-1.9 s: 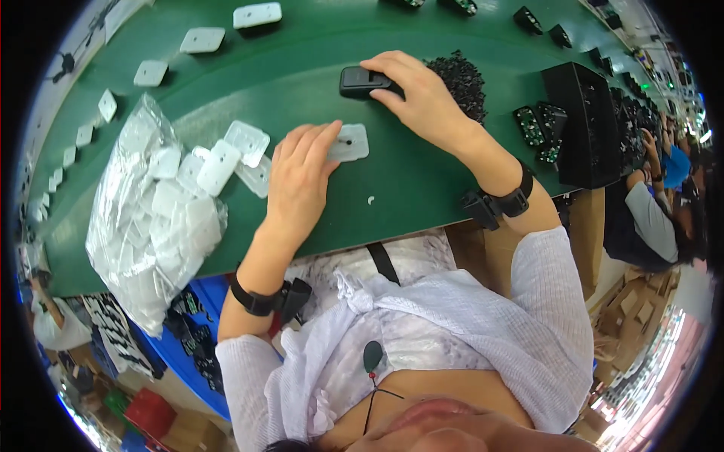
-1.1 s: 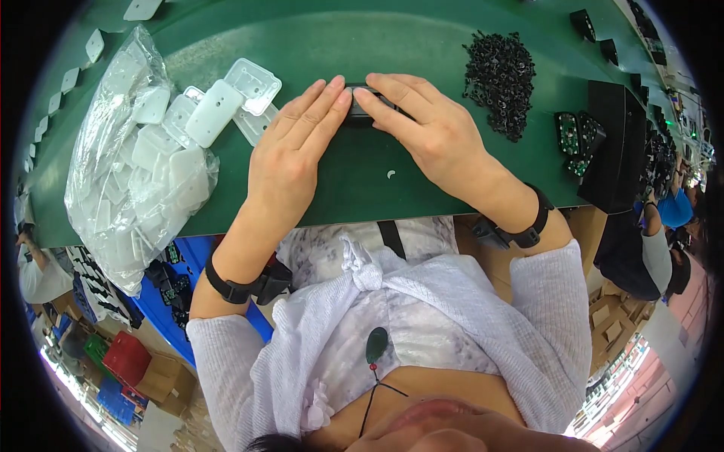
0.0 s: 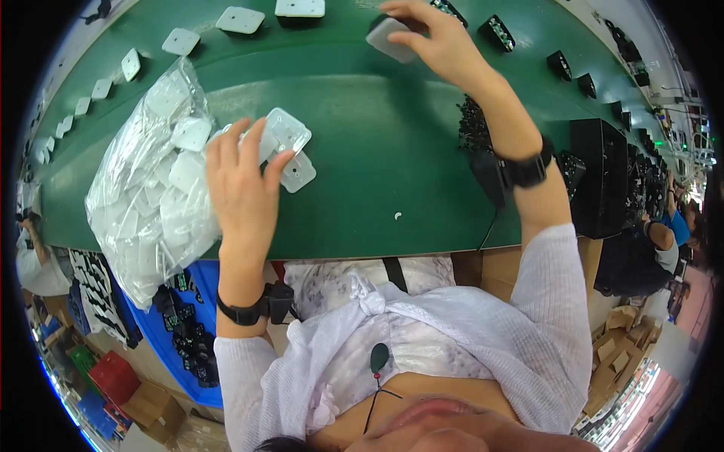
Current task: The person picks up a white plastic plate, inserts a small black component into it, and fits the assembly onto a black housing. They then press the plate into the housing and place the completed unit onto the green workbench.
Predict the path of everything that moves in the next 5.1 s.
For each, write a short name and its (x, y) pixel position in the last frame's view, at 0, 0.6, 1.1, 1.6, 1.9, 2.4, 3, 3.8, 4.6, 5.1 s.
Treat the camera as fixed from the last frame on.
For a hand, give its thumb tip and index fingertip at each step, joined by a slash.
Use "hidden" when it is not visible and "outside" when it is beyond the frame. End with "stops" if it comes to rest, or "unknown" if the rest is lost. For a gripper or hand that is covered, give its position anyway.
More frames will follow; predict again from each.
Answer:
black housing: (390, 27) (333, 19) stops
white plastic plate: (393, 40) (335, 11) stops
white plastic plate: (243, 145) (246, 146) (312, 147) (375, 143) (391, 133) (382, 123) (388, 138) (380, 139) (372, 145) (382, 163)
black housing: hidden hidden (448, 24) (448, 24) (448, 24) (448, 24) (448, 24) (448, 24) (448, 24) (425, 30)
small black pin: hidden hidden hidden hidden hidden hidden (418, 129) (379, 142) (364, 156) (371, 165)
left hand: (290, 150)/(265, 119) (262, 146)/(255, 131) (295, 146)/(290, 143) (358, 146)/(374, 132) (379, 129)/(389, 121) (371, 121)/(381, 112) (381, 143)/(387, 128) (366, 154)/(361, 126) (364, 162)/(360, 159) (361, 166)/(368, 163)
right hand: (392, 30)/(390, 18) outside (456, 106)/(463, 97) (465, 109)/(458, 101) (469, 96)/(469, 93) (452, 128)/(454, 122) (425, 130)/(422, 123) (393, 150)/(397, 147) (377, 159)/(391, 151) (380, 168)/(390, 156)

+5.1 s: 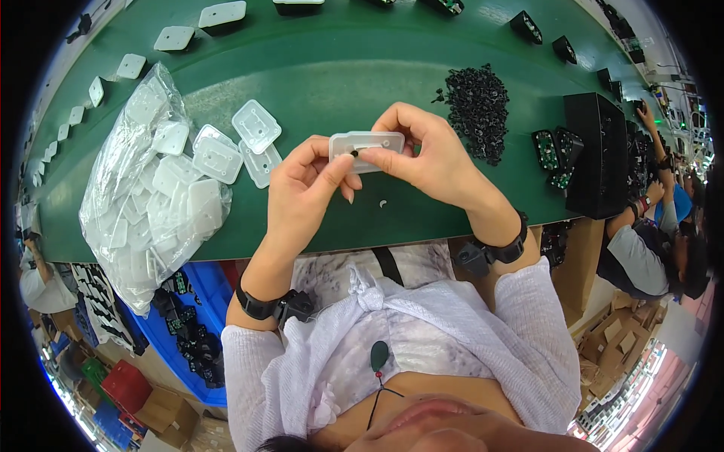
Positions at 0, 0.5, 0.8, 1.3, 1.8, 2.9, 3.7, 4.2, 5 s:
white plastic plate: (366, 150) (348, 142) (347, 137) (362, 134) hidden (362, 105) outside stops
black housing: (402, 8) (385, 16) (377, 21) (397, 96) (349, 140) (339, 83) (317, 1) stops
white plastic plate: (256, 125) (256, 125) (256, 125) (256, 125) (256, 125) (256, 125) (276, 114) (280, 109) (371, 114)
small black pin: (355, 153) (345, 137) (349, 133) (371, 129) hidden hidden hidden hidden hidden
left hand: (345, 155)/(352, 151) (330, 118)/(331, 110) (353, 144)/(335, 110) (333, 146)/(346, 108) (312, 155)/(346, 119) (354, 135)/(346, 118) (278, 146)/(284, 108) (273, 121)/(270, 101) (369, 121)/(377, 105)
right hand: (365, 155)/(376, 142) outside (365, 25)/outside (411, 106)/(409, 77) (377, 148)/(365, 121) (362, 99)/(354, 59) outside (449, 86)/(458, 81) (385, 111)/(390, 96)

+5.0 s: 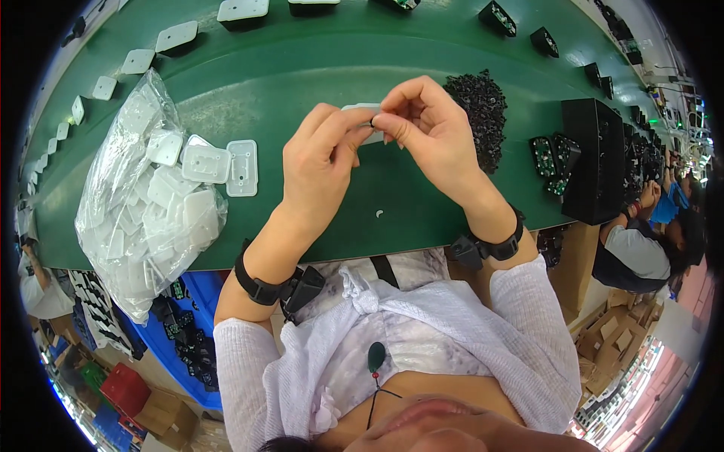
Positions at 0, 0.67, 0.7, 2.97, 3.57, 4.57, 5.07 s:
white plastic plate: (363, 122) (366, 112) (366, 113) (337, 129) hidden (343, 123) outside
black housing: (398, 2) hidden hidden (365, 90) (335, 130) hidden hidden
small black pin: (372, 122) (361, 122) (360, 122) (347, 124) hidden hidden hidden
left hand: (361, 128)/(370, 112) (354, 127)/(352, 109) (354, 128)/(354, 114) (312, 141)/(321, 97) (296, 152)/(327, 116) (342, 135)/(344, 122) (217, 168)/(193, 145)
right hand: (377, 119)/(383, 104) (378, 127)/(382, 119) (376, 127)/(380, 121) (390, 94)/(384, 65) (359, 137)/(344, 110) (352, 108)/(345, 73) outside

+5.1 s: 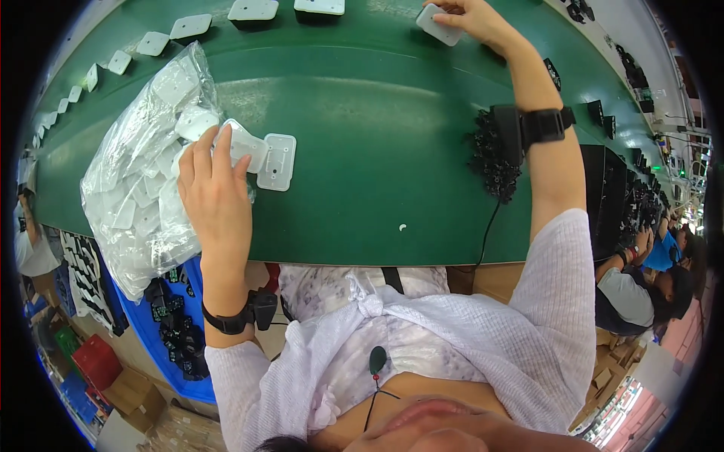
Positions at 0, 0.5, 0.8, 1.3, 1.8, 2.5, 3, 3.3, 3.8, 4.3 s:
white plastic plate: (243, 149) (247, 148) (256, 147) (385, 115) (388, 125) (390, 131) (399, 120) (400, 119) (403, 126) (410, 136)
small black pin: hidden hidden hidden hidden (442, 121) (397, 131) (392, 129) (390, 128) (397, 131) (398, 133)
left hand: (247, 156)/(229, 128) (242, 156)/(222, 116) (248, 150)/(237, 126) (361, 111)/(362, 86) (372, 122)/(381, 116) (383, 134)/(391, 126) (382, 136)/(384, 123) (386, 134)/(386, 129) (385, 132)/(385, 131) (384, 131)/(391, 133)
right hand: (435, 16)/(432, 6) (443, 7)/(444, 1) (486, 47)/(490, 32) (455, 135)/(458, 127) (450, 127)/(451, 116) (404, 132)/(404, 124) (403, 135)/(408, 132) (400, 134)/(404, 132) (407, 133)/(429, 117) (405, 137)/(417, 133)

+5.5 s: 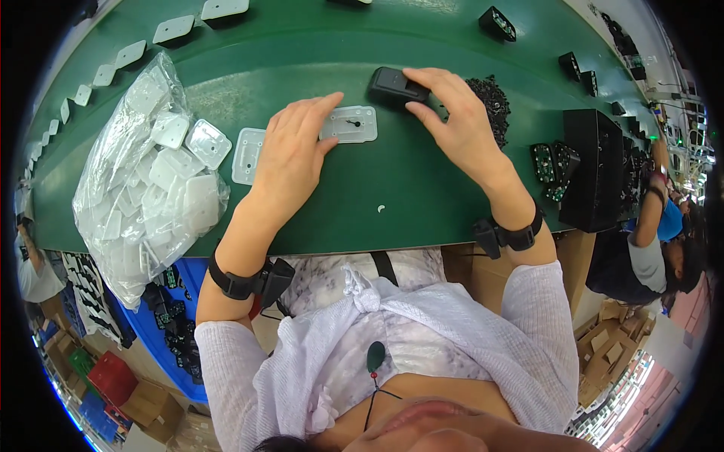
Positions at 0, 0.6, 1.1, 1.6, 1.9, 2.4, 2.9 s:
white plastic plate: (348, 124) (351, 114) (354, 105) (380, 49) outside stops
black housing: (397, 88) (345, 125) (341, 97) (380, 23) (391, 14) (407, 3) (407, 3)
white plastic plate: (249, 156) (249, 156) (249, 156) (254, 154) (258, 153) (248, 161) (352, 101)
left hand: (323, 137)/(337, 98) (296, 147)/(332, 114) (340, 133)/(327, 106) (310, 151)/(286, 119) (260, 174)/(244, 139) (254, 175)/(238, 144) (326, 120)/(355, 76)
right hand: (415, 105)/(409, 73) (371, 142)/(348, 110) (370, 109)/(361, 76) (389, 45)/(392, 20) outside (473, 23)/(476, 9) (452, 106)/(454, 95)

